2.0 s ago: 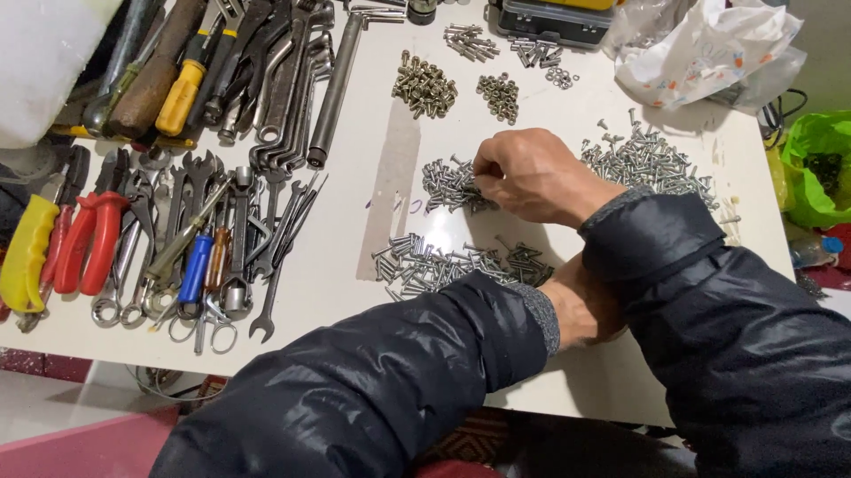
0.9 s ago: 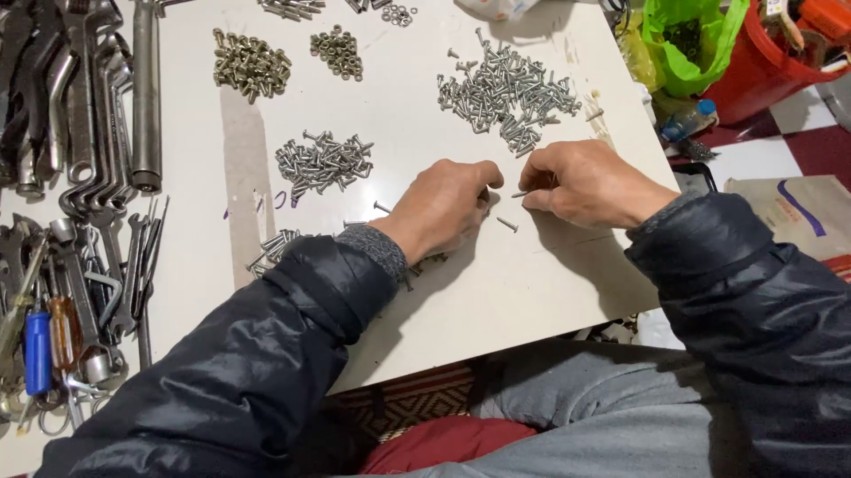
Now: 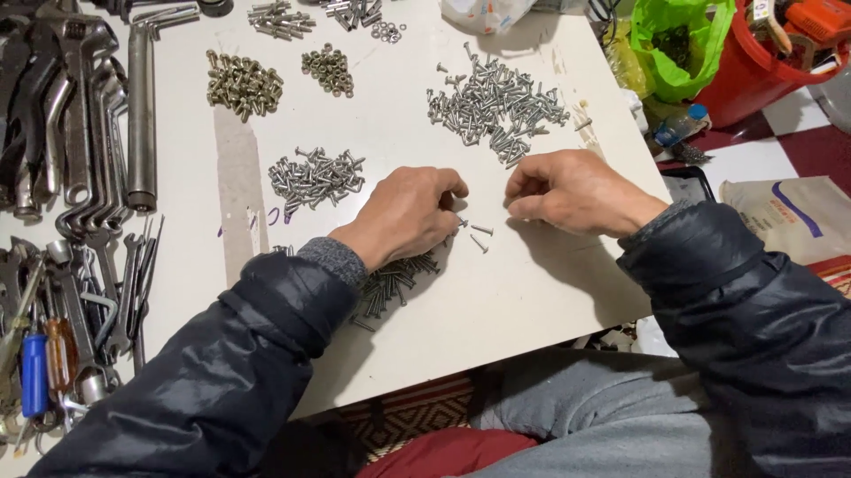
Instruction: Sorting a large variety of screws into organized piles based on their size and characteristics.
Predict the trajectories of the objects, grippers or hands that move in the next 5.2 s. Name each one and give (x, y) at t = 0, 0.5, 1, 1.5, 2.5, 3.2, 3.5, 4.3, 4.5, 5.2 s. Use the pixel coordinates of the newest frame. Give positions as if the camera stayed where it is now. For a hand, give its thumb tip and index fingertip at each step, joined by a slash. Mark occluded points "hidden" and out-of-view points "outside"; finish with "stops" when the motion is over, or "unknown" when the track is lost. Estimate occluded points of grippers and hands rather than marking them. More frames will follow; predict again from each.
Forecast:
small bunch of silver screws: (509, 149) (509, 149) (524, 157) (519, 165) (520, 161) (506, 168) stops
left hand: (448, 213)/(459, 195) (470, 214)/(469, 202) (479, 171)/(480, 165) (491, 162)/(491, 154) (485, 169)/(486, 167) (301, 94)/(308, 88) (352, 124)/(349, 120) (382, 138)/(386, 139) (411, 99)/(410, 101) outside
right hand: (515, 213)/(514, 205) (539, 176)/(532, 160) (539, 165)/(523, 141) (535, 174)/(521, 159) (538, 181)/(525, 163) (533, 184)/(531, 178) (534, 184)/(531, 181) (526, 183)/(526, 181) stops

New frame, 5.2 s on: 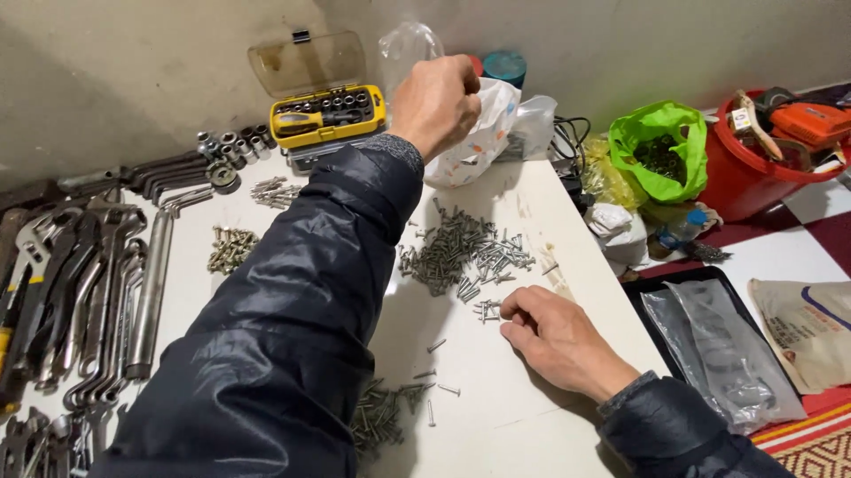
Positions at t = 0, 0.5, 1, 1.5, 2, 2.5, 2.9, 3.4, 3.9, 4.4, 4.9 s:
left hand: (463, 99)/(470, 94) (451, 165)/(449, 171) (408, 295)/(413, 268) (402, 304)/(406, 288) (396, 319)/(402, 299) (382, 335)/(393, 304) (402, 329)/(403, 305) (399, 322)/(399, 305) (379, 320)/(394, 301) (402, 320)/(396, 309) (347, 327)/(363, 317)

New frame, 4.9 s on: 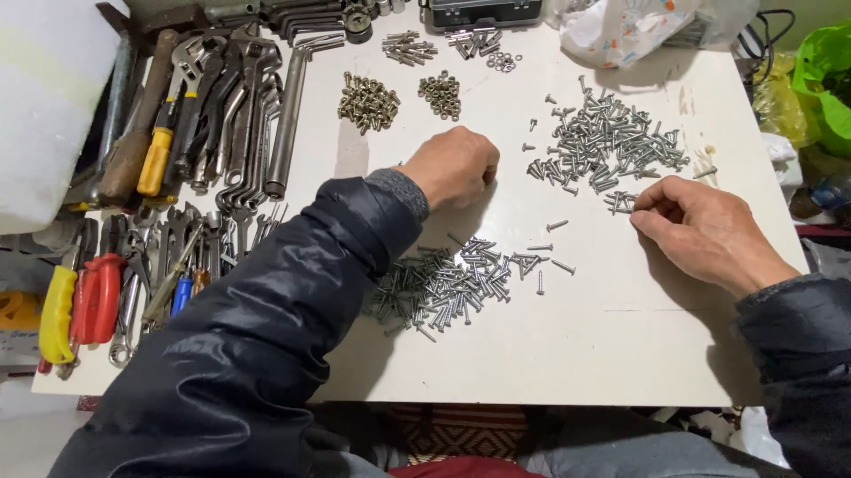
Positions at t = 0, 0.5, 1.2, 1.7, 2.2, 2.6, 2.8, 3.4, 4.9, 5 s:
left hand: (473, 183)/(488, 179) (439, 163)/(454, 168) (430, 156)/(427, 158) (498, 167)/(495, 163) (563, 219)/(560, 219) (571, 186)/(575, 177) (568, 182)/(567, 190) (458, 167)/(452, 163) (564, 256)/(556, 256) (567, 253)/(563, 252)
right hand: (643, 222)/(641, 219) (641, 220)/(640, 218) (643, 220)/(640, 217) (647, 220)/(644, 218) (652, 219)/(643, 213) (644, 219)/(641, 212) (642, 219)/(640, 216) (643, 216)/(641, 213) (652, 212)/(643, 192) (651, 213)/(640, 189)

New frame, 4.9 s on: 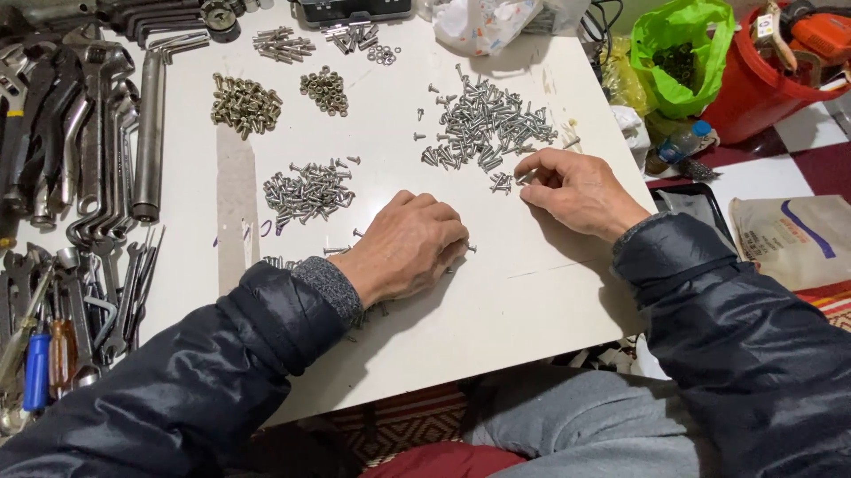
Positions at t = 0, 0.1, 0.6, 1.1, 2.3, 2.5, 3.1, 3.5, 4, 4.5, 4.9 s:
pile of long silver screws: (389, 283) (389, 283) (389, 283) (389, 283) (389, 283) (389, 283) (389, 283) (389, 283) (389, 283) (317, 291) (317, 291)
small bunch of silver screws: (501, 182) (501, 182) (500, 182) (499, 191) (502, 197) (501, 199) (486, 212) (432, 246) hidden hidden hidden
left hand: (459, 246)/(453, 247) (461, 242)/(458, 242) (461, 247)/(460, 243) (458, 248)/(457, 245) (457, 199)/(453, 196) (457, 205)/(450, 209) (427, 215)/(431, 216) (409, 234)/(408, 234) (327, 240)/(327, 226) (276, 344)/(241, 287) (272, 338)/(245, 279)
right hand: (528, 192)/(518, 175) (527, 193)/(515, 172) (511, 181)/(496, 165) (510, 205)/(500, 191) (505, 202)/(510, 202) (504, 198)/(512, 202) (488, 213)/(502, 216) (436, 249)/(450, 251) (454, 276)/(457, 219) (408, 273)/(415, 223) (341, 281)/(355, 217)

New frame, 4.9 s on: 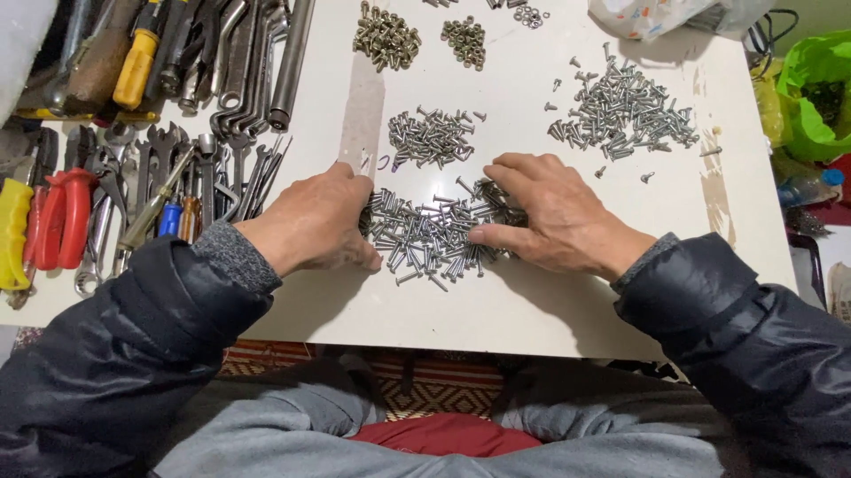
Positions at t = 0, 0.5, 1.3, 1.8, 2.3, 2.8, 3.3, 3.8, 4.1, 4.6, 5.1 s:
pile of long silver screws: (432, 235) (420, 238) (488, 232) stops
short silver screw: (646, 177) (646, 177) (646, 177) (646, 177) (646, 177) (646, 177) (639, 186) (606, 171) hidden hidden hidden
left hand: (377, 266)/(360, 203) (379, 264)/(377, 201) (425, 301)/(426, 276) (434, 295)/(434, 283) (442, 233)/(432, 236) (450, 224)/(441, 231) (463, 230)/(454, 233) (462, 230)/(455, 230) (461, 227)/(458, 229) (461, 228)/(460, 231) (469, 233)/(466, 233)
right hand: (466, 232)/(486, 174) (435, 263)/(440, 194) (554, 250)/(545, 183) (554, 235)/(551, 210) (666, 167)/(662, 152) (685, 193)/(672, 168) (650, 187)/(642, 179) (614, 178)/(610, 167) (608, 180)/(614, 173) (502, 129)/(500, 125) (542, 120)/(535, 109)

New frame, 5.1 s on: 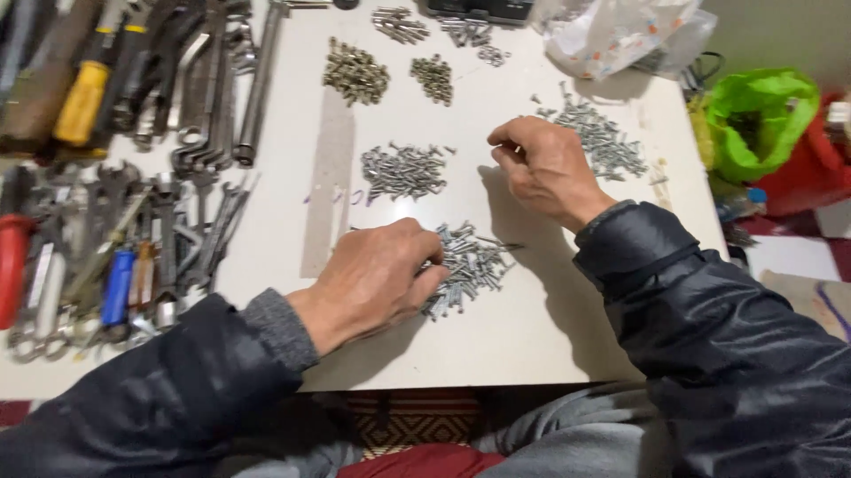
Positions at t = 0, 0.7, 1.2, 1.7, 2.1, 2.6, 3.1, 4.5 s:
silver screw: hidden (589, 188) (585, 198) (585, 203) (583, 205) (565, 213) (494, 228) (470, 231)
left hand: (434, 267)/(431, 265) (474, 277)/(468, 274) (471, 278)/(466, 273) (469, 275)/(466, 271) (454, 256)/(450, 257) (457, 255)/(452, 257) (489, 225)/(485, 216) (443, 213)/(454, 218)
right hand: (497, 153)/(490, 143) (600, 197)/(592, 182) (597, 206)/(591, 195) (596, 210)/(592, 204) (591, 216)/(587, 208) (578, 220)/(571, 215) (493, 232)/(490, 225) (485, 237)/(471, 234)

